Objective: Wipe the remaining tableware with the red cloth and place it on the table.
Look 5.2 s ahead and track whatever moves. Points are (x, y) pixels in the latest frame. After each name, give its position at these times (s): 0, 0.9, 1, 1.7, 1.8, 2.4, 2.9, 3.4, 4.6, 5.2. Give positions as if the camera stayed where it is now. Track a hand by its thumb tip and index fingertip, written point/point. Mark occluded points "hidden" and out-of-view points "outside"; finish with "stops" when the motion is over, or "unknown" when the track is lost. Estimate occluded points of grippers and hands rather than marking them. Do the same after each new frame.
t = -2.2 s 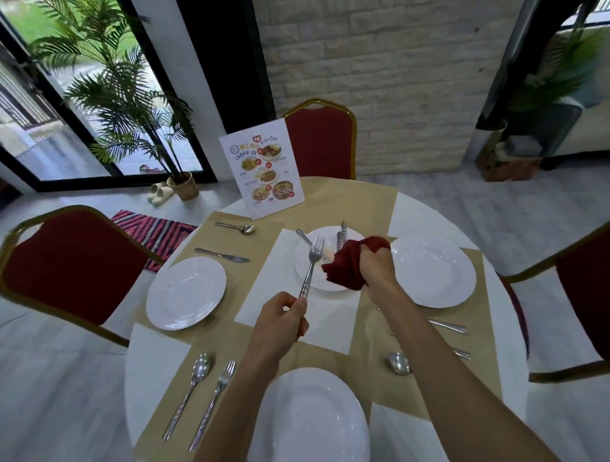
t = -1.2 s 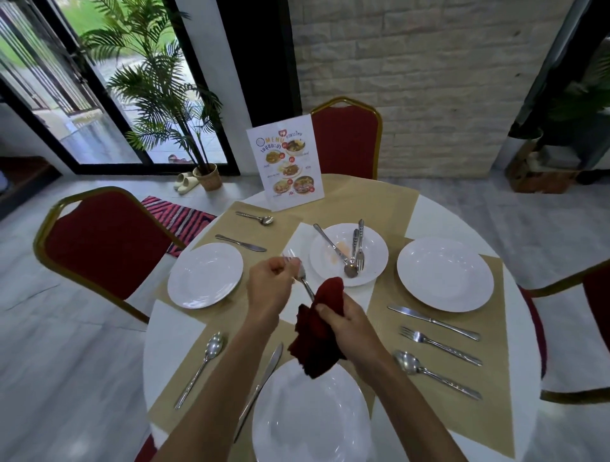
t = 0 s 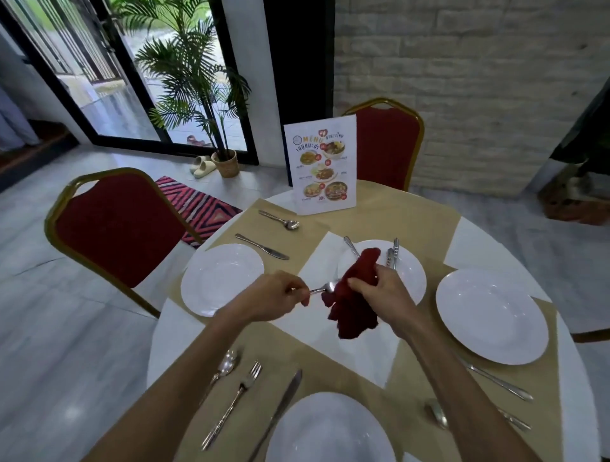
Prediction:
red cloth: (354, 297) (279, 243) (282, 242) (298, 241) (299, 242) (301, 257) (300, 260) (298, 261) (409, 308) (462, 336)
silver fork: (316, 291) (269, 231) stops
left hand: (306, 290)/(306, 304) (273, 226)/(264, 231) (274, 227)/(264, 230) (274, 227)/(263, 229) (273, 226)/(262, 227) (273, 247)/(253, 248) (273, 249)/(253, 250) (273, 249)/(253, 250) (360, 257)/(353, 265) (364, 238)/(361, 248)
right hand: (352, 280)/(351, 279) (285, 232)/(287, 232) (287, 234)/(287, 233) (301, 231)/(299, 231) (304, 232)/(300, 234) (304, 244)/(301, 248) (303, 247)/(300, 250) (303, 247)/(300, 251) (410, 287)/(406, 289) (466, 304)/(452, 314)

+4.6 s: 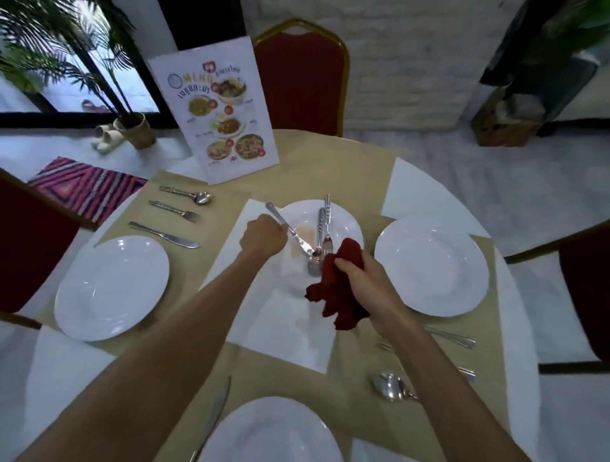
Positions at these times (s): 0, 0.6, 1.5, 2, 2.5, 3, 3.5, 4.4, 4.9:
red cloth: (338, 286) (402, 307) (503, 418) outside outside (555, 438) (552, 407) (446, 267) (405, 201)
silver table knife: (291, 231) (288, 217) (471, 316) (494, 375) (523, 403) outside outside (448, 328) (416, 186)
left hand: (283, 227)/(278, 238) (286, 202)/(284, 216) (464, 296)/(461, 308) (475, 330)/(479, 352) (522, 392)/(527, 413) (545, 459)/outside outside (450, 297)/(444, 317) (401, 159)/(402, 166)
right hand: (337, 260)/(334, 263) (404, 268)/(389, 282) (505, 367)/(482, 376) (541, 450)/outside outside (587, 435)/(546, 421) (590, 398)/(569, 391) (458, 251)/(442, 258) (408, 179)/(395, 181)

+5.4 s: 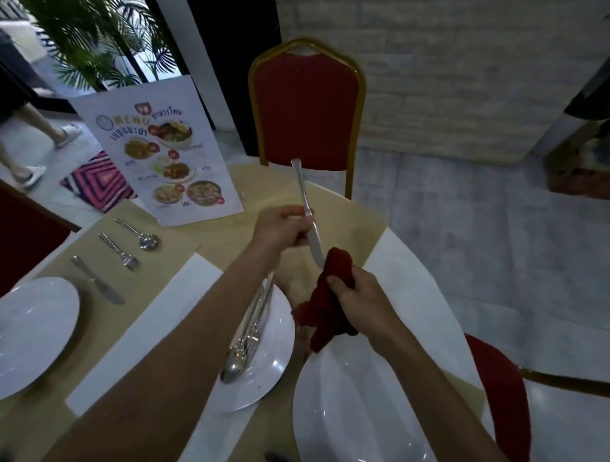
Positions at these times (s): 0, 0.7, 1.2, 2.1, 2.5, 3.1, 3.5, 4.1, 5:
red cloth: (327, 301) (347, 282) (337, 281) (340, 291) (321, 349) (301, 419) outside outside outside
silver table knife: (309, 213) (292, 229) (291, 227) (284, 232) stops
silver spoon: (242, 335) (242, 335) (242, 335) (242, 335) (242, 335) (206, 328) (139, 423) outside outside
left hand: (311, 221)/(310, 217) (290, 234)/(287, 228) (284, 233)/(285, 229) (273, 237)/(272, 238) (255, 300)/(235, 303) (194, 299)/(196, 305) (164, 394)/(160, 410) outside outside
right hand: (329, 273)/(327, 272) (349, 258)/(346, 261) (340, 258)/(338, 259) (343, 255)/(327, 272) (320, 307)/(305, 321) (314, 374)/(267, 378) outside outside outside

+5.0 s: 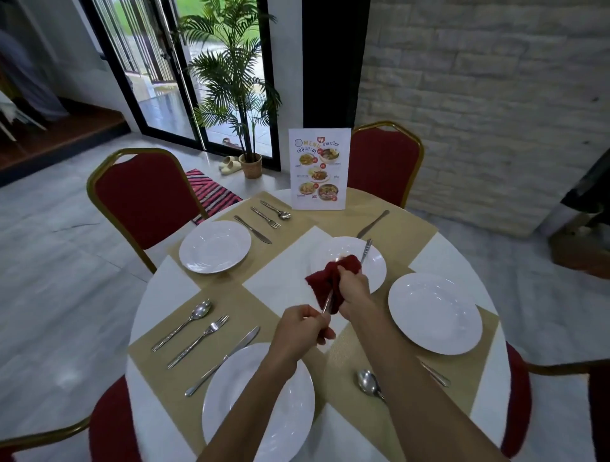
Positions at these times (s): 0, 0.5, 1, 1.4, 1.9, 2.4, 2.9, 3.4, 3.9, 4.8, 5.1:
red cloth: (330, 280) (326, 286) (343, 331) (354, 326) (352, 290) (341, 315) (354, 337) (422, 297) (446, 242) (438, 243) (438, 243)
silver spoon: (330, 297) (328, 298) (299, 296) (319, 306) (342, 314) (333, 288) (322, 291) (376, 280) (419, 245) (403, 238) (402, 239)
left hand: (325, 316)/(327, 327) (319, 319)/(323, 330) (270, 271)/(273, 280) (286, 294)/(286, 310) (328, 336)/(329, 355) (322, 322)/(324, 340) (292, 281)/(293, 287) (354, 288)/(347, 277) (417, 253)/(415, 252) (402, 244)/(398, 245) (403, 245)/(393, 244)
right hand: (338, 271)/(332, 273) (333, 273)/(336, 273) (326, 321)/(317, 316) (341, 313)/(340, 311) (365, 276)/(364, 277) (338, 289)/(331, 293) (351, 314)/(349, 313) (422, 277)/(416, 284) (444, 226)/(440, 232) (436, 230)/(435, 233) (438, 230)/(434, 234)

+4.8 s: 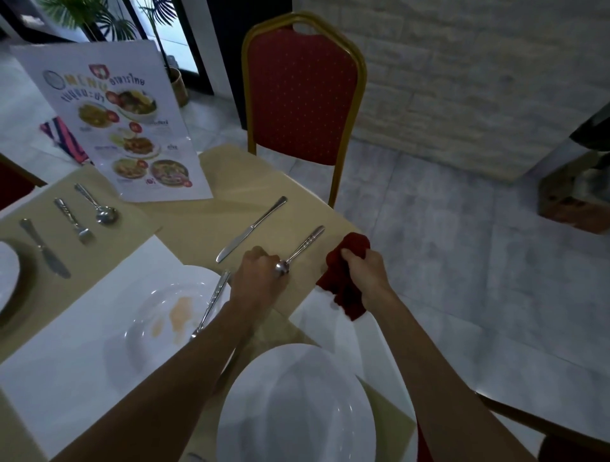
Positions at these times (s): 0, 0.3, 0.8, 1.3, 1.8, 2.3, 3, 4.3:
red cloth: (342, 274) (342, 275) (269, 320) (178, 394) outside outside outside outside
silver fork: (211, 305) (211, 305) (205, 319) (149, 339) outside outside outside outside
left hand: (284, 275)/(281, 273) (287, 275)/(275, 269) (222, 293)/(211, 300) (136, 306)/(141, 319) outside outside outside outside
right hand: (343, 250)/(341, 253) (344, 251)/(340, 255) (266, 286)/(259, 291) (188, 351)/(165, 371) outside outside outside outside

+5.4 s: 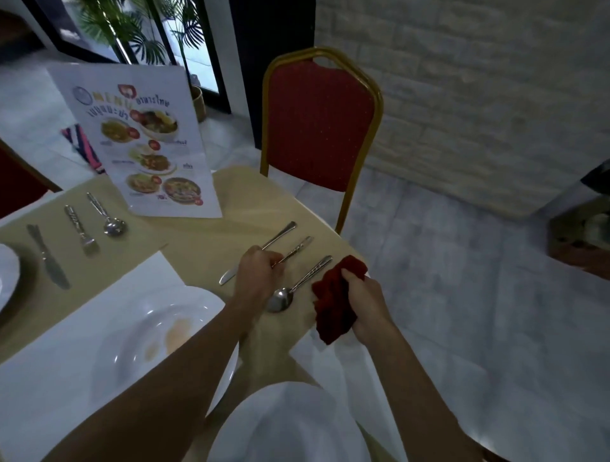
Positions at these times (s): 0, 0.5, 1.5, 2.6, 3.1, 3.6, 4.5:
red cloth: (335, 299) (330, 303) (267, 347) outside outside outside outside
white plate: (170, 354) (170, 354) (170, 354) outside outside outside outside
left hand: (280, 264)/(280, 273) (276, 268)/(281, 266) (189, 317)/(189, 315) outside outside outside outside
right hand: (346, 274)/(338, 281) (338, 273)/(327, 279) (271, 299)/(268, 299) outside outside outside outside

